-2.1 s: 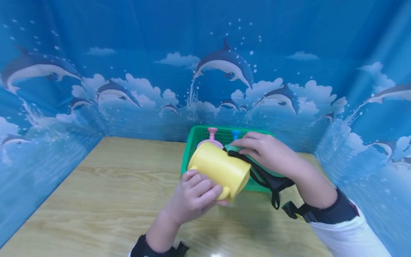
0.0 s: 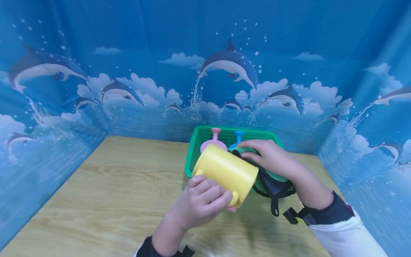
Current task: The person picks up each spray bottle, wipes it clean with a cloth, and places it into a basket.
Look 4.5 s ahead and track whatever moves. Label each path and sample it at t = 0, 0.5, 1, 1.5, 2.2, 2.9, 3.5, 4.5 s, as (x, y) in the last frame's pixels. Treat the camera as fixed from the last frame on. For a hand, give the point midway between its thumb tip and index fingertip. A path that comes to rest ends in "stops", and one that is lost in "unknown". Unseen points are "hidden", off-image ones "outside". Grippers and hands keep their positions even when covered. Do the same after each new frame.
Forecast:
yellow watering can: (226, 174) (234, 183) (236, 183) (223, 174) (215, 164) (214, 163) (219, 168) (252, 164)
green and black cloth: (270, 179) (266, 174) (254, 155) (271, 153) (291, 167) (298, 184) (308, 184) (320, 183)
left hand: (233, 202) (241, 213) (241, 215) (228, 201) (209, 173) (192, 160) (195, 159) (230, 162)
right hand: (238, 152) (231, 150) (240, 134) (266, 125) (293, 137) (303, 156) (315, 157) (332, 155)

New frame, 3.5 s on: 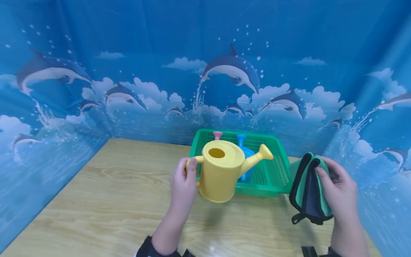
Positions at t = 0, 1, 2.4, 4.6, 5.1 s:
yellow watering can: (220, 171) (254, 168) (276, 160) (267, 158) (267, 159)
green and black cloth: (310, 188) (323, 188) (328, 188) (323, 189) (323, 188)
left hand: (196, 162) (231, 166) (275, 162) (272, 172) unknown
right hand: (317, 161) (335, 159) (339, 161) (332, 161) (332, 159)

